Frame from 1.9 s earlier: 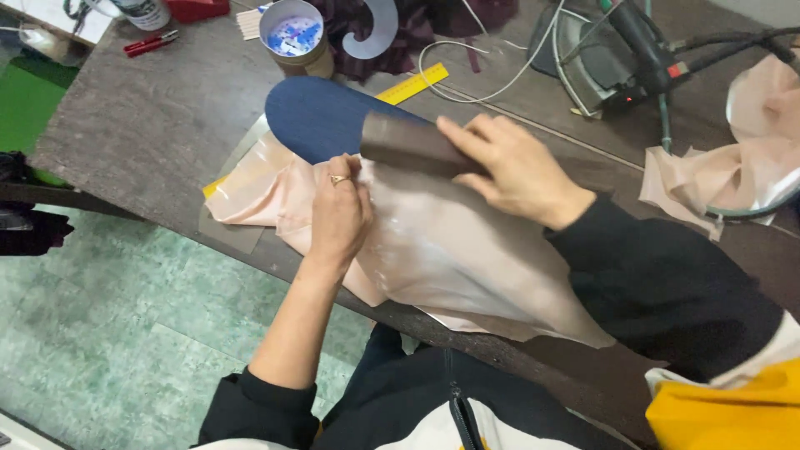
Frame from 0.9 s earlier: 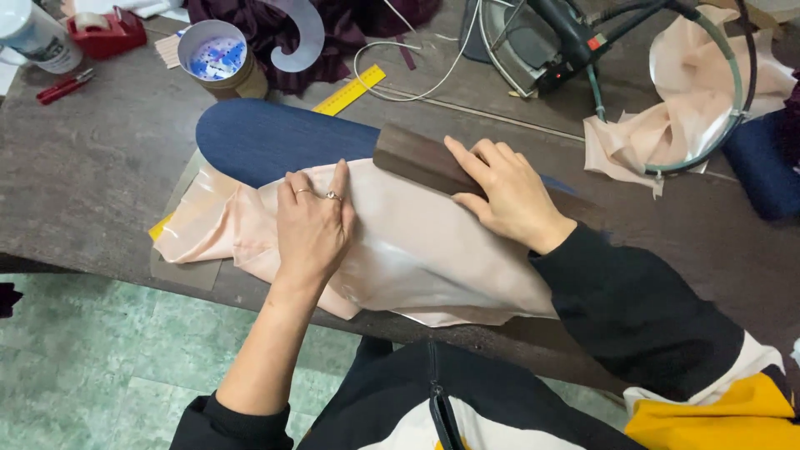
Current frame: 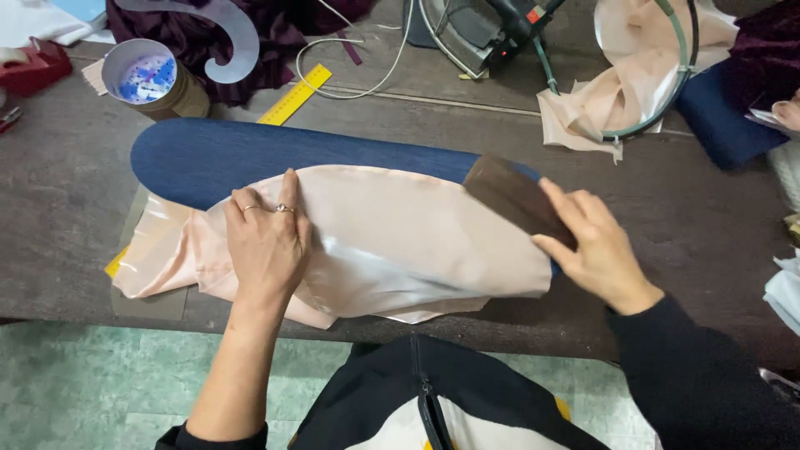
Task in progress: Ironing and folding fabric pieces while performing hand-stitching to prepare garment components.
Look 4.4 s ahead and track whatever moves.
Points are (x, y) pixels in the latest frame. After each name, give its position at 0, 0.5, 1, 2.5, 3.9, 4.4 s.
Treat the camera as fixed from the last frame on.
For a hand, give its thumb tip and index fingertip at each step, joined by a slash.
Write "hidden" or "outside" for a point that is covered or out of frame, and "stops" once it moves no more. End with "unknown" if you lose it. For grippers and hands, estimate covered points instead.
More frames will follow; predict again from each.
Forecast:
dark wooden tailor's clapper: (530, 207) (358, 159) (321, 147) (596, 236) stops
peach satin garment piece: (375, 240) (351, 247) (349, 247) (382, 237) (413, 255) (411, 252)
left hand: (300, 210)/(292, 173) (274, 217)/(257, 181) (257, 207)/(246, 190) (334, 160)/(328, 147) (437, 208)/(435, 217) (408, 196)/(409, 198)
right hand: (541, 236)/(548, 178) (399, 189)/(376, 135) (382, 173)/(354, 120) (448, 197)/(440, 199) (462, 204)/(455, 231) (475, 232)/(473, 240)

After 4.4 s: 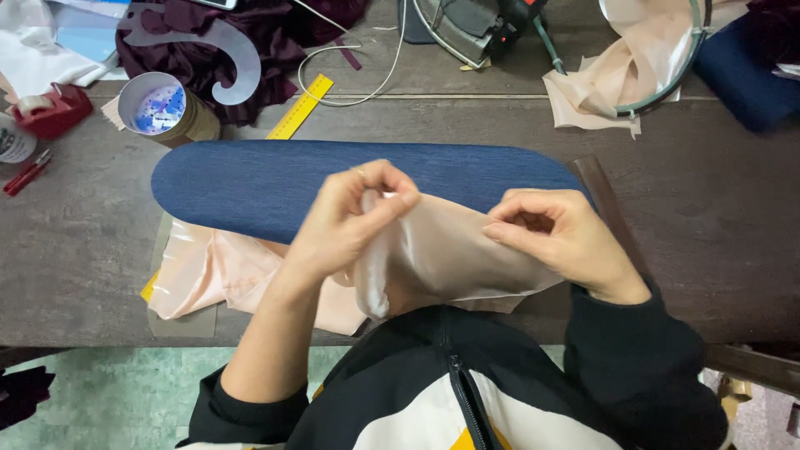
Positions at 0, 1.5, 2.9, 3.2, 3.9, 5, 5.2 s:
peach satin garment piece: (422, 256) (424, 256) (346, 90) (393, 124) (372, 206) (366, 201) (356, 196)
left hand: (414, 201)/(415, 202) (308, 184)/(316, 172) unknown
right hand: (486, 230)/(484, 237) (633, 250)/(636, 254) outside (624, 193)/(624, 201) (596, 247)/(590, 235) (616, 222)/(615, 204) (521, 231)/(534, 193)

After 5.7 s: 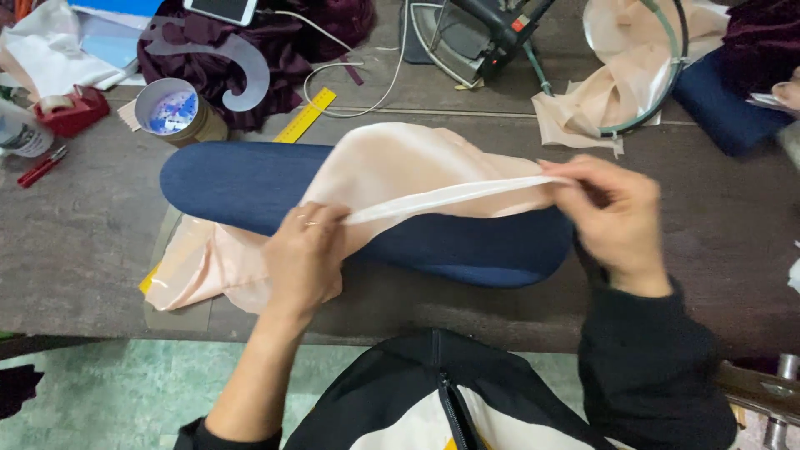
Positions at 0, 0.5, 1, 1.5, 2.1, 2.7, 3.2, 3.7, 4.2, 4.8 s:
peach satin garment piece: (400, 181) (487, 324) (392, 264) (381, 243) (361, 237) (370, 233) (376, 235) (373, 245) (368, 240) (374, 249)
steam iron with black handle: (472, 37) (472, 37) (472, 37) (472, 37) (472, 37) (472, 37) (472, 37) (472, 37) (475, 31) (500, 51)
left hand: (336, 231)/(345, 210) (233, 268)/(243, 267) (274, 178)/(264, 194) (193, 197)/(187, 204) (175, 172)/(166, 186) (178, 155)/(168, 167) (184, 165)/(170, 169) (182, 171)/(191, 164) (200, 176)/(202, 167) (202, 173)/(204, 175)
right hand: (545, 182)/(539, 176) (698, 242)/(693, 236) (559, 226)/(552, 231) (543, 216)/(550, 227) (548, 214)/(554, 221) (571, 207)/(575, 212) (567, 210)/(575, 211) (588, 189)/(587, 182) (502, 36)/(507, 16) (489, 11)/(517, 30)

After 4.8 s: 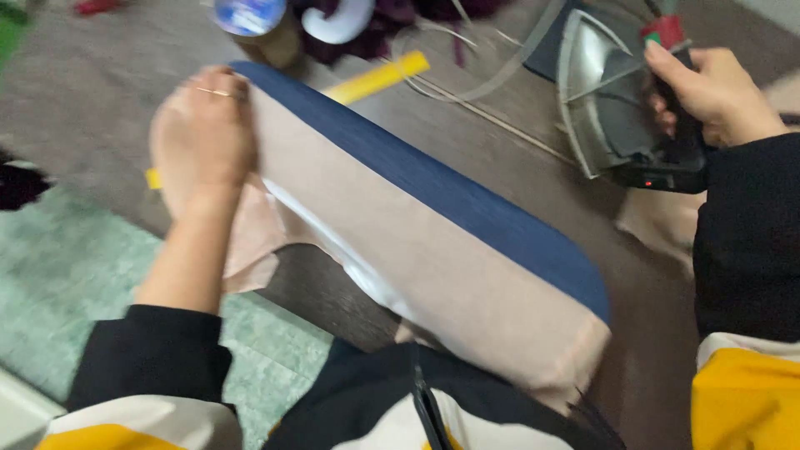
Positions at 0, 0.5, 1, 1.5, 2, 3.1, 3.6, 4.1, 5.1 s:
dark wooden tailor's clapper: hidden hidden hidden hidden hidden hidden (611, 330) (649, 269) (540, 251)
peach satin garment piece: (381, 247) (372, 234) (354, 223) (354, 230) (358, 226) (370, 231) (379, 229) (379, 230) (374, 219)
steam iron with black handle: (631, 106) (630, 343) (508, 265) (316, 121) (592, 315) (590, 75) (602, 88) stops
left hand: (238, 89)/(240, 90) (237, 86)/(239, 77) (220, 93)/(228, 68) (199, 92)/(212, 53) (194, 89)/(214, 65) (210, 96)/(219, 74) (208, 84)/(222, 65) (212, 81)/(219, 68) (220, 84)/(223, 69)
right hand: (645, 46)/(663, 86) (652, 334)/(656, 330) (497, 242)/(554, 271) (244, 74)/(320, 80) (598, 326)/(626, 323) (613, 32)/(620, 43) (584, 377)/(630, 345) (626, 334)/(679, 287) (553, 312)/(578, 261)

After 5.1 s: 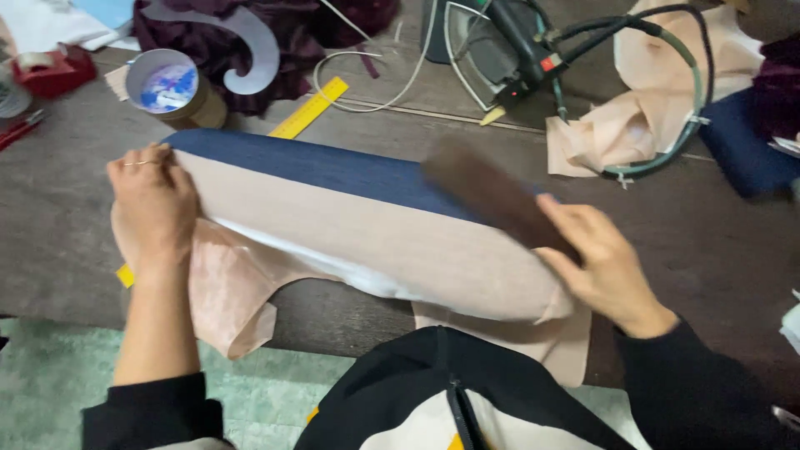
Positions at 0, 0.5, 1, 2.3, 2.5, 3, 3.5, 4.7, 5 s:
dark wooden tailor's clapper: (510, 207) (600, 230) (594, 213) stops
peach satin garment piece: (356, 240) (356, 241) (372, 246) (428, 257) (427, 257) (425, 280) (439, 269) (414, 255) (397, 247)
left hand: (173, 166)/(171, 152) (164, 154)/(160, 135) (164, 153)/(149, 154) (350, 206)/(347, 203) (348, 198)/(345, 196) (280, 212)/(280, 224) (320, 176)/(300, 186) (282, 181)/(264, 192) (292, 175)/(261, 194)
right hand: (542, 253)/(544, 201) (604, 268)/(627, 238) (587, 269)/(591, 260) (502, 216)/(499, 215) (500, 227)/(498, 224) (600, 320)/(617, 333) (614, 291)/(619, 302) (529, 42)/(543, 38) (486, 15)/(496, 31)

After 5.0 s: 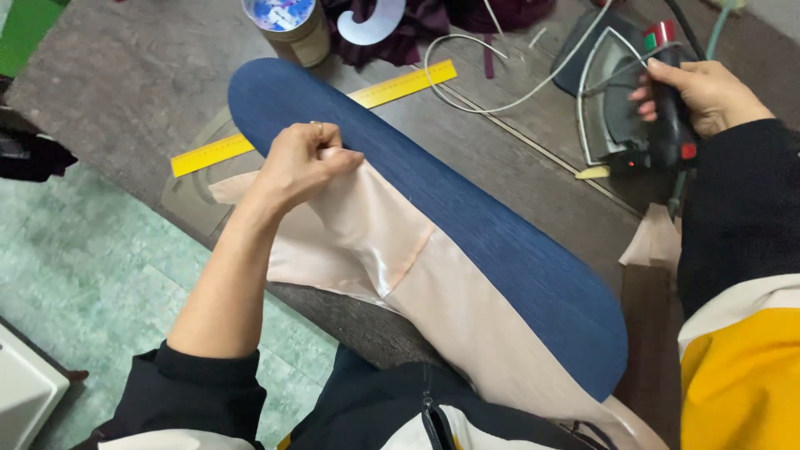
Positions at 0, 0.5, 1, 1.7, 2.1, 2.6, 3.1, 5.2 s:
dark wooden tailor's clapper: (648, 331) (648, 331) (648, 331) (648, 331) (648, 331) (648, 331) (688, 370) hidden
peach satin garment piece: (425, 275) (422, 288) (424, 300) (431, 285) (409, 273) (439, 286) (440, 296) (390, 171)
steam iron with black handle: (635, 106) (677, 182) (527, 285) (723, 270) (626, 91) (634, 105) stops
left hand: (357, 156)/(318, 163) (363, 158)/(328, 162) (364, 158)/(335, 162) (362, 160)/(329, 164) (358, 162)/(327, 164) (363, 158)/(333, 164) (364, 156)/(334, 163) outside
right hand: (644, 65)/(645, 86) (709, 113)/(744, 190) (500, 269)/(578, 285) (739, 217)/(784, 284) (635, 48)/(648, 62) (639, 333)/(685, 321) (660, 385)/(698, 364) (663, 299)/(651, 264)

